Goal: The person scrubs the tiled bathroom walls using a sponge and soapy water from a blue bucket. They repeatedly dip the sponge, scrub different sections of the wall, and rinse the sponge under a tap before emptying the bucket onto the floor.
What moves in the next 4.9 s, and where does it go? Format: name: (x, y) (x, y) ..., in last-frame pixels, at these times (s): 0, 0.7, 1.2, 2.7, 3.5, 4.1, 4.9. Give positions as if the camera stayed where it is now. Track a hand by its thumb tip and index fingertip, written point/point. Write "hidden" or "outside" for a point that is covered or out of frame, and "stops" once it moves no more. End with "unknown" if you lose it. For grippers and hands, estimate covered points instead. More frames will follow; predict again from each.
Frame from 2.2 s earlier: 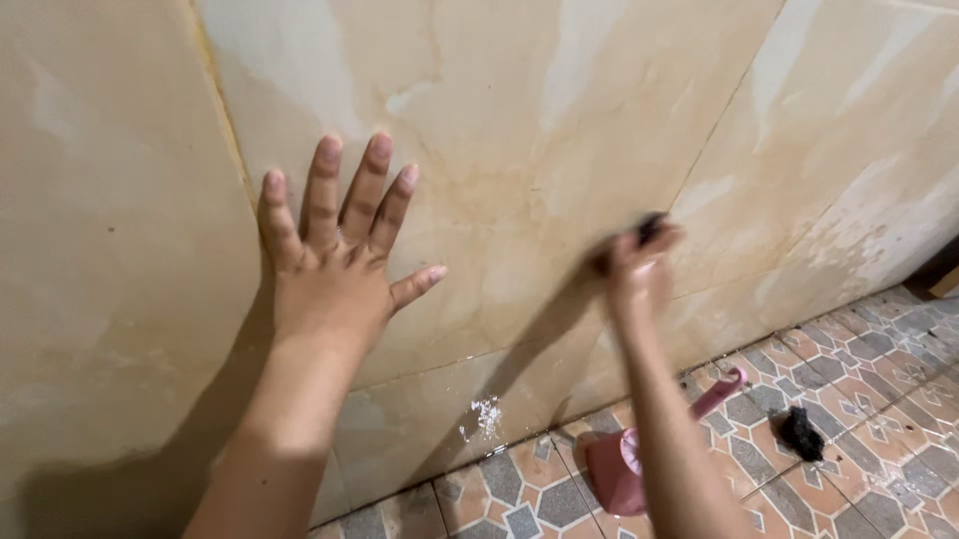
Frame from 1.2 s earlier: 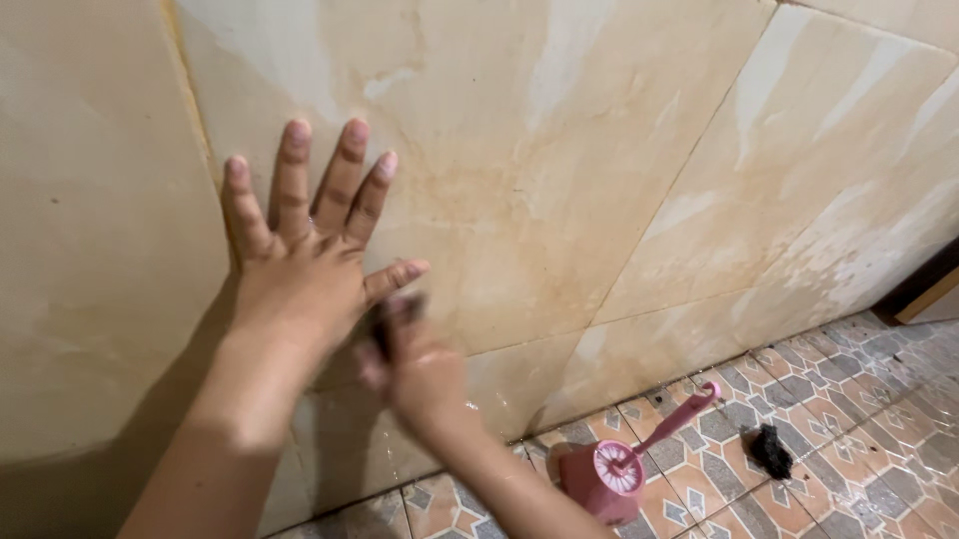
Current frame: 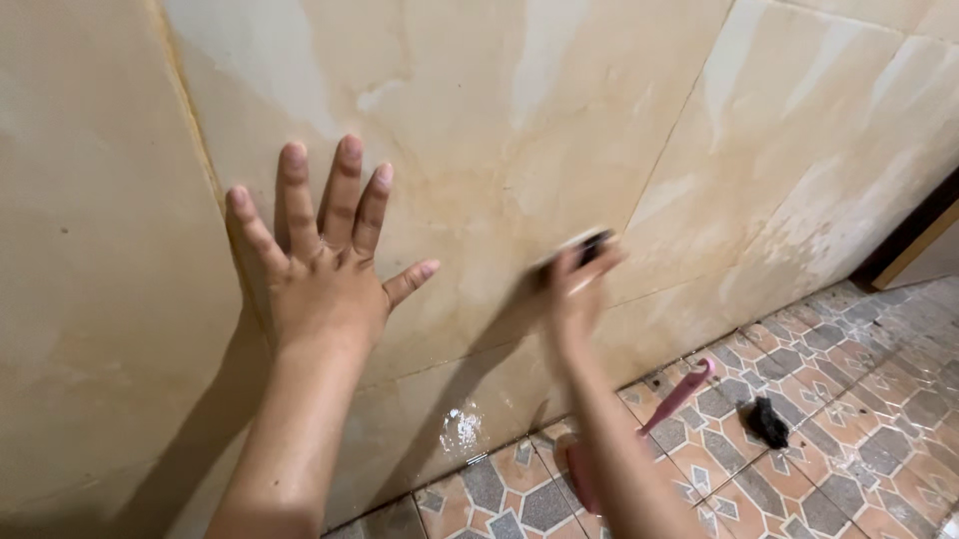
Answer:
black scrub brush with white bristles: (581, 250) (514, 328) (565, 346) (409, 378) (330, 474) outside outside
left hand: (431, 270)/(385, 165) (433, 270)/(384, 169) (426, 267)/(376, 169) (435, 270)/(394, 166) (439, 274)/(395, 168) outside outside
right hand: (567, 251)/(580, 255) (514, 313)/(545, 307) (584, 320)/(597, 335) (404, 376)/(438, 363) (350, 439)/(361, 422) outside outside

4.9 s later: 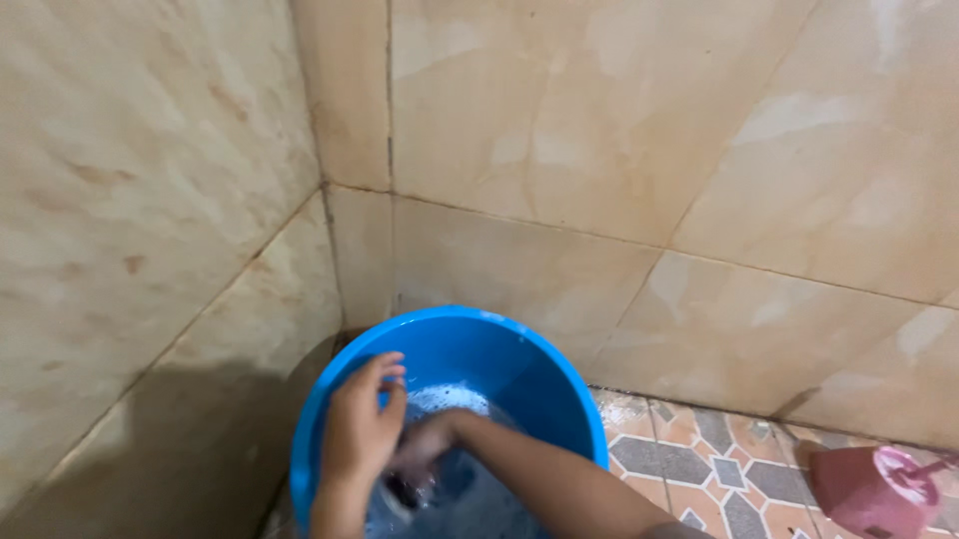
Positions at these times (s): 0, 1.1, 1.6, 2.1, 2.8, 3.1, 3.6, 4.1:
black scrub brush with white bristles: (402, 490) (656, 190) (566, 218) (541, 287) (579, 225) (558, 326) (591, 222) (536, 196)
left hand: (398, 377)/(395, 352) (536, 312)/(512, 272) (531, 304)/(501, 251) (533, 298)/(503, 251) (535, 303)/(504, 254) (536, 293)/(526, 245) (532, 293)/(519, 245) (526, 289)/(511, 241)
right hand: (384, 468)/(409, 477) (626, 227)/(642, 188) (570, 255)/(570, 219) (548, 301)/(542, 270) (576, 255)/(583, 217) (563, 335)/(551, 308) (580, 252)/(592, 222) (528, 239)/(541, 202)

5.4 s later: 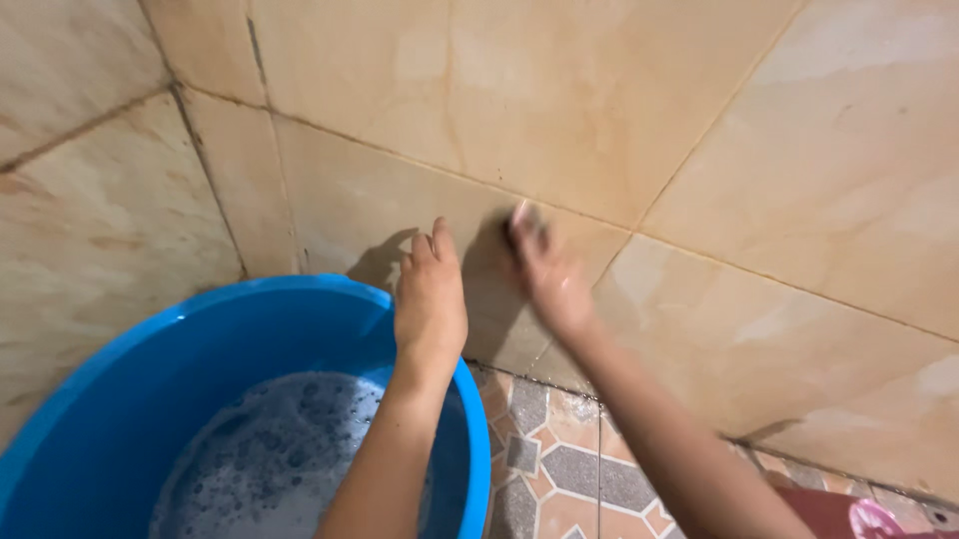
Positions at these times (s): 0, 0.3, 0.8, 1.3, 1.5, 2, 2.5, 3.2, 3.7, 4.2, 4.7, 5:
black scrub brush with white bristles: (523, 235) (540, 274) (536, 339) (530, 336) (567, 275) (541, 352) (547, 342) (580, 332) (600, 326) (654, 263) (598, 318) (351, 412)
left hand: (438, 274)/(438, 219) (441, 282)/(440, 230) (444, 276)/(446, 261) (446, 295)/(447, 278) (449, 291)/(449, 277) (452, 301)/(448, 279) (466, 298)/(446, 265) (471, 297)/(457, 266) (471, 303)/(457, 272) (470, 299)/(458, 268) (470, 283)/(458, 250) (417, 273)/(414, 245)
right hand: (528, 256)/(521, 215) (550, 293)/(542, 252) (536, 350)/(520, 310) (536, 348)/(525, 307) (566, 297)/(571, 255) (536, 366)/(538, 322) (540, 359)/(543, 313) (572, 346)/(580, 299) (588, 342)/(595, 307) (634, 286)/(673, 250) (593, 310)/(612, 292) (375, 451)/(383, 383)

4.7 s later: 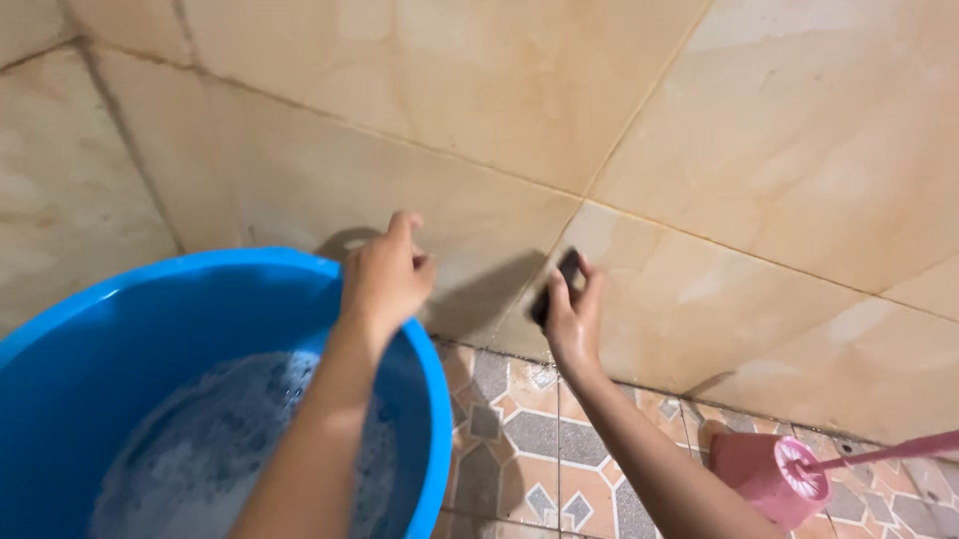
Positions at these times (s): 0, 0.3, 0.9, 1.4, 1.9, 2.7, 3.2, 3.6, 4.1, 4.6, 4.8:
black scrub brush with white bristles: (556, 287) (308, 392) (123, 495) (604, 221) (626, 283) (619, 313) (612, 339) (608, 355) (594, 345) (566, 349) (553, 351)
left hand: (428, 256)/(415, 222) (371, 246)/(367, 217) (344, 288)/(358, 270) (575, 253)/(580, 201) (597, 284)/(592, 250) (566, 276)/(560, 240) (561, 287)/(551, 255) (559, 291)/(547, 257) (554, 294)/(541, 263) (559, 298)/(547, 265) (550, 300)/(539, 265)
right hand: (551, 280)/(569, 262) (335, 429)/(341, 361) (181, 538)/(177, 517) (589, 228)/(594, 229) (608, 300)/(633, 301) (625, 307)/(618, 313) (547, 312)/(542, 317) (603, 347)/(607, 354) (582, 345)/(579, 354) (493, 326)/(496, 314) (547, 333)/(540, 332)

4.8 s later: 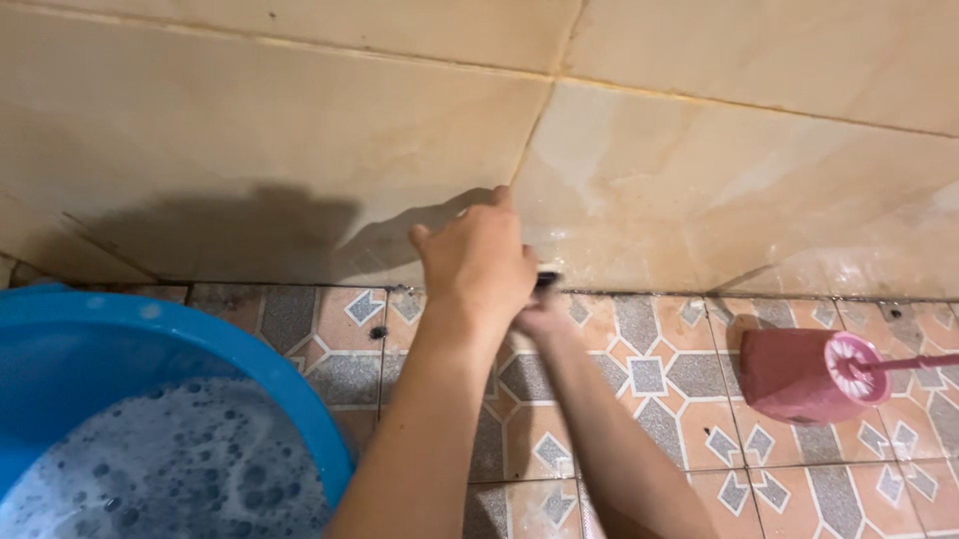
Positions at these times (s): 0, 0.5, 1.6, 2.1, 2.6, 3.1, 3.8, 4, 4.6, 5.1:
black scrub brush with white bristles: (545, 280) hidden (737, 285) (605, 283) (619, 261) (709, 280) (695, 276) (666, 305) (713, 334) (698, 309)
left hand: (522, 252)/(498, 198) (521, 247)/(502, 197) (536, 270)/(515, 246) (543, 278)/(524, 253) (551, 276)/(535, 253) (559, 274)/(545, 245) (559, 275)/(542, 248) (578, 300)/(568, 270) (666, 408)/(656, 325) (629, 378)/(615, 369)
right hand: (534, 258)/(526, 259) (500, 264)/(496, 273) (727, 273)/(721, 279) (602, 269)/(606, 277) (652, 261)/(613, 261) (747, 256)/(716, 268) (718, 261)/(702, 274) (702, 285)/(668, 298) (767, 299)/(690, 294) (750, 287)/(695, 269)

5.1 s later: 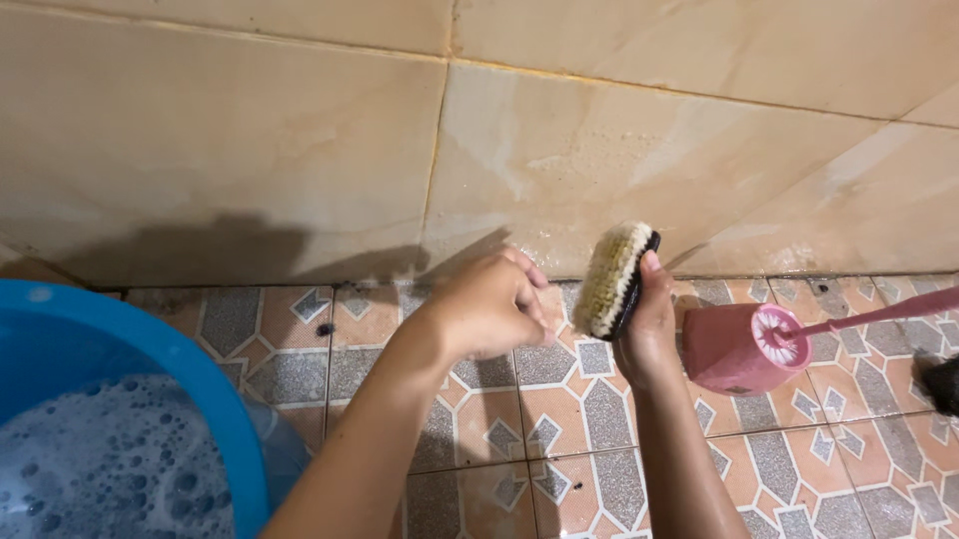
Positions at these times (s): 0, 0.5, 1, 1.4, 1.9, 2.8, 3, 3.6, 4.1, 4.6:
black scrub brush with white bristles: (616, 281) (645, 278) (649, 275) (789, 267) (649, 281) hidden hidden hidden hidden hidden
left hand: (543, 344)/(531, 338) (572, 304)/(561, 317) (494, 265)/(498, 275) (418, 335)/(405, 321) (385, 341)/(399, 327) unknown
right hand: (657, 257)/(613, 246) (695, 257)/(645, 239) (697, 252)/(651, 235) (844, 261)/(781, 244) (695, 256)/(659, 240) unknown

